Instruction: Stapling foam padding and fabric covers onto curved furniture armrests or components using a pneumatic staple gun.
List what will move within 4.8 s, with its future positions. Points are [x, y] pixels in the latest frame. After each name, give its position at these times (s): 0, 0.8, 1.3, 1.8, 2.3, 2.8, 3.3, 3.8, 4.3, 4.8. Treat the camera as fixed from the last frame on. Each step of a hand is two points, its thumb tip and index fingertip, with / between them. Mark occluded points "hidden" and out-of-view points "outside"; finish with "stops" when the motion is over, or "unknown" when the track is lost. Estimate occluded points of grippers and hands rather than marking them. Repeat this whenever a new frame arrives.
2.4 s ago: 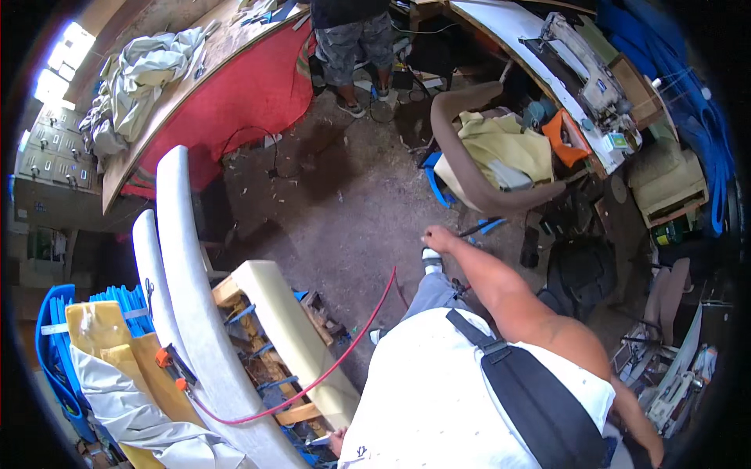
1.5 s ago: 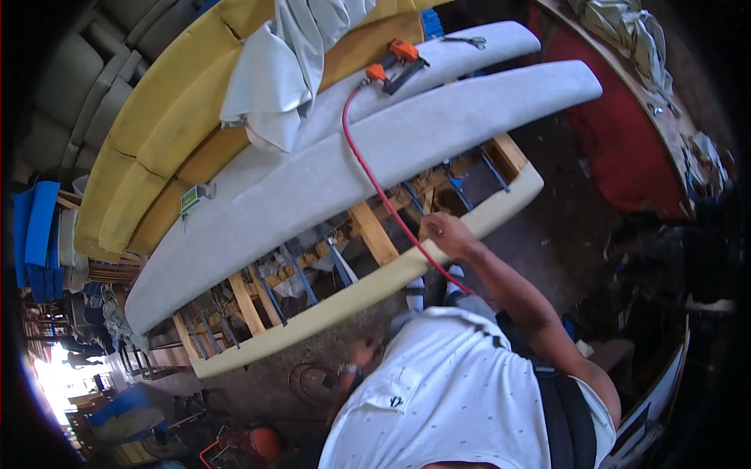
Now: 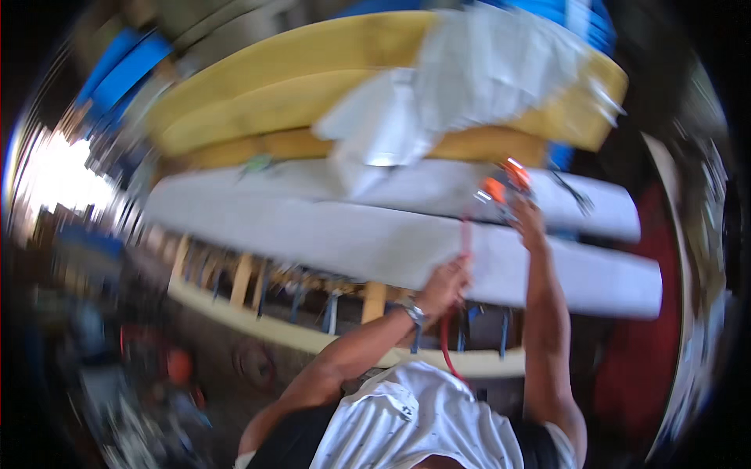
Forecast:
orange pneumatic staple gun with red hose: [506, 188] [520, 199] [616, 248] [544, 417] [450, 386] [420, 358] [400, 359] stops
long gray fabric-covered padded panel: [393, 249] [393, 249] [428, 256] [446, 256] [420, 284] [386, 280] [402, 290] [322, 283] [306, 300] [398, 309]
left hand: [465, 262]/[472, 263] [497, 334]/[503, 327] [422, 222]/[410, 205] [419, 238]/[409, 218] [403, 294]/[397, 257] [370, 290]/[377, 257] [360, 300]/[370, 265] [263, 276]/[268, 253] [256, 292]/[257, 278] [280, 312]/[275, 288]
right hand: [516, 198]/[513, 193] [473, 161]/[480, 171] [626, 239]/[615, 249] [531, 420]/[537, 418] [439, 406]/[448, 396] [419, 379]/[423, 360] [408, 363]/[419, 339] [479, 331]/[488, 295] [490, 350]/[495, 319] [491, 330]/[502, 300]

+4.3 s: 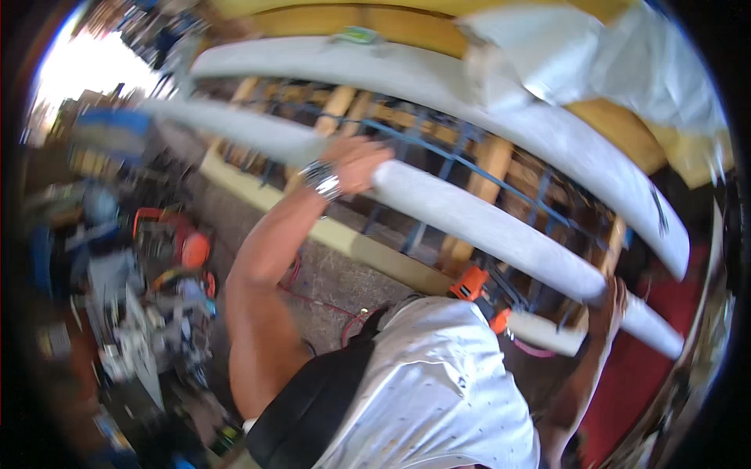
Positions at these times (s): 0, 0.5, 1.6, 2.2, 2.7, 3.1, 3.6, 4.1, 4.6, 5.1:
orange pneumatic staple gun with red hose: [488, 295] [488, 295] [556, 325] [575, 318] [585, 317] [583, 315] stops
long gray fabric-covered padded panel: [428, 199] [522, 235] [545, 253] [593, 273] [627, 278] [645, 288] [648, 289] [635, 270] [649, 276] [640, 286]
left hand: [372, 177]/[378, 160] [391, 208]/[392, 177] [489, 257]/[503, 214] [586, 292]/[605, 257] [625, 291]/[638, 270] [633, 292]/[645, 270] [655, 297]/[660, 275] [666, 276]/[663, 272] [666, 270]/[661, 268] [660, 281]/[660, 278]
right hand: [592, 301]/[610, 274] [591, 282]/[614, 258] [554, 347]/[559, 334] [582, 335]/[586, 321] [595, 339]/[598, 325] [594, 326]/[599, 316] [636, 303]/[632, 296] [627, 278]/[625, 272] [648, 293]/[647, 280] [649, 282]/[641, 272]

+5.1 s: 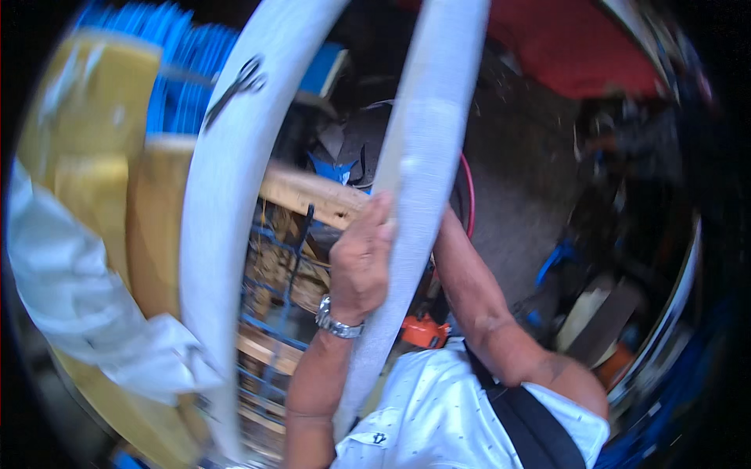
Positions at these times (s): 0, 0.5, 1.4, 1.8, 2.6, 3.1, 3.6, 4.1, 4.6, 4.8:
long gray fabric-covered padded panel: [408, 211] [347, 262] [366, 256] [402, 195] [404, 206] [438, 160] [441, 161] [419, 164] [430, 179] [422, 195]
left hand: [384, 228]/[382, 199] [368, 249]/[362, 220] [403, 253]/[391, 224] [367, 219]/[367, 193] [349, 170]/[379, 172] [414, 115]/[405, 123] [429, 87]/[415, 122] [421, 81]/[433, 102] [406, 90]/[427, 104] [398, 90]/[416, 106]
right hand: [410, 138]/[391, 144] [379, 161]/[360, 161] [399, 156]/[376, 156] [418, 134]/[393, 130] [402, 166]/[459, 126] [419, 174]/[476, 124] [421, 169]/[477, 119] [458, 102]/[420, 101] [437, 127]/[480, 78] [388, 166]/[434, 101]

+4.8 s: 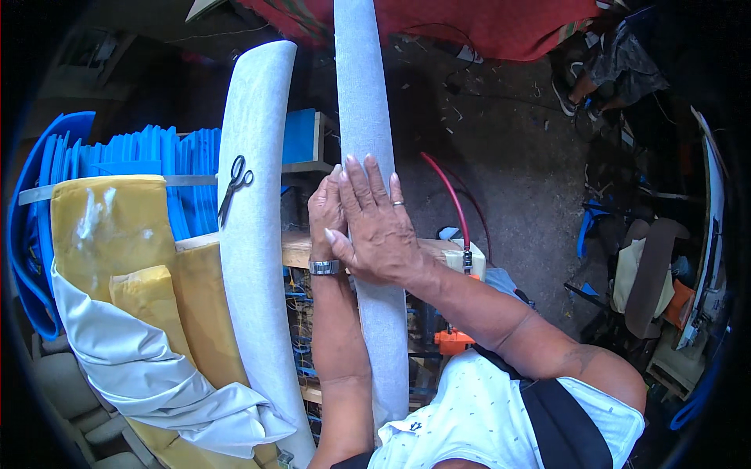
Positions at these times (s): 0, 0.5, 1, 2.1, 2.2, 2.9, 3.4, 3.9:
orange pneumatic staple gun with red hose: [453, 328] [453, 328] [453, 328] [502, 273] [504, 260] [317, 160] [311, 181] [322, 183]
long gray fabric-covered padded panel: [374, 240] [378, 233] [376, 278] [400, 225] [395, 239] [369, 275] [366, 286] [373, 286]
left hand: [328, 169]/[352, 171] [332, 161]/[349, 160] [328, 175]/[331, 161] [369, 173]/[369, 167] [370, 179]/[372, 174] [341, 189]/[356, 200] [350, 197]/[345, 197] [355, 192]/[345, 191]
right hand: [334, 232]/[352, 169] [360, 208]/[364, 148] [389, 316]/[369, 277] [512, 313]/[498, 281] [517, 309]/[504, 274] [283, 204]/[362, 165] [284, 225]/[338, 179] [295, 233]/[342, 183]

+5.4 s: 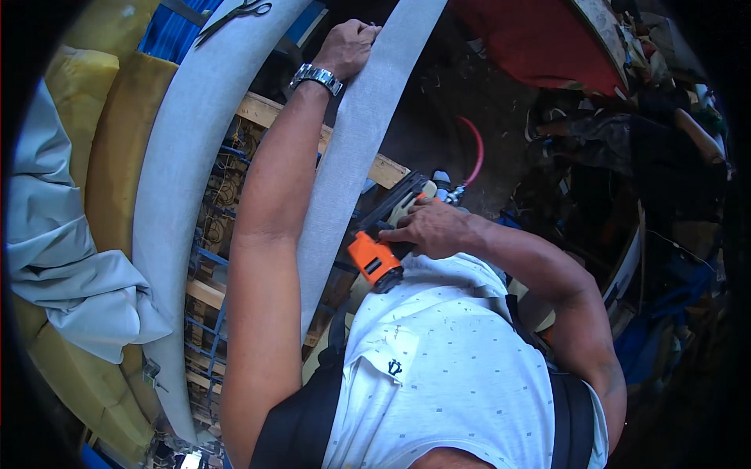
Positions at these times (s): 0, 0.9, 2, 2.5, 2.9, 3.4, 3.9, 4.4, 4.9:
orange pneumatic staple gun with red hose: [392, 234] [397, 238] [397, 238] [397, 238] [397, 238] [397, 238] [397, 238] [397, 238] [418, 233]
long gray fabric-covered padded panel: [346, 170] [378, 141] [349, 151] [371, 138] [369, 146] [383, 130] [379, 137] [368, 153] [372, 125]
left hand: [381, 40]/[378, 32] [382, 25]/[365, 60] [369, 65]/[354, 92] [358, 57]/[362, 81] [363, 75]/[362, 100] [389, 46]/[393, 64] [386, 64]/[389, 59] [370, 55]/[383, 60] [355, 58]/[359, 42]
right hand: [415, 247]/[384, 234] [387, 111]/[395, 60] [404, 90]/[383, 91] [399, 76]/[430, 54] [396, 69]/[436, 48] [362, 98]/[407, 61] [462, 27]/[445, 15] [354, 100]/[382, 58] [437, 257]/[423, 242]

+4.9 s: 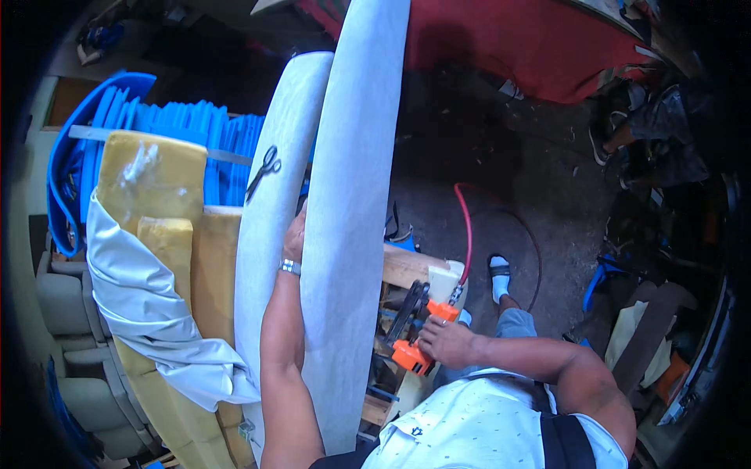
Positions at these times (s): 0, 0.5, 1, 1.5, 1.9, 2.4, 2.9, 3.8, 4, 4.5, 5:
orange pneumatic staple gun with red hose: [420, 332] [431, 351] [305, 242] [310, 255] [325, 247] [334, 253] [422, 313] [451, 337] [425, 363] [417, 372] [398, 443]
long gray fabric-covered padded panel: [343, 258] [359, 295] [352, 351] [353, 346] [356, 344] [357, 332] [326, 325] [335, 332] [334, 334] [329, 374] [325, 461]
left hand: [307, 215]/[311, 197] [337, 228]/[347, 224] [332, 242]/[347, 246] [354, 249]/[361, 257] [359, 243]/[366, 249] [363, 236]/[353, 232] [307, 256]/[298, 257] [332, 412]/[303, 395] [333, 411]/[301, 394] [335, 417]/[304, 403] [318, 462]/[291, 457]
right hand: [428, 354]/[413, 342] [440, 369]/[433, 354] [296, 257]/[329, 246] [295, 267]/[335, 246] [307, 271]/[351, 240] [310, 277]/[355, 250] [400, 346]/[425, 317] [475, 354]/[452, 349] [446, 376]/[431, 373] [430, 386]/[417, 384] [305, 425]/[301, 411]

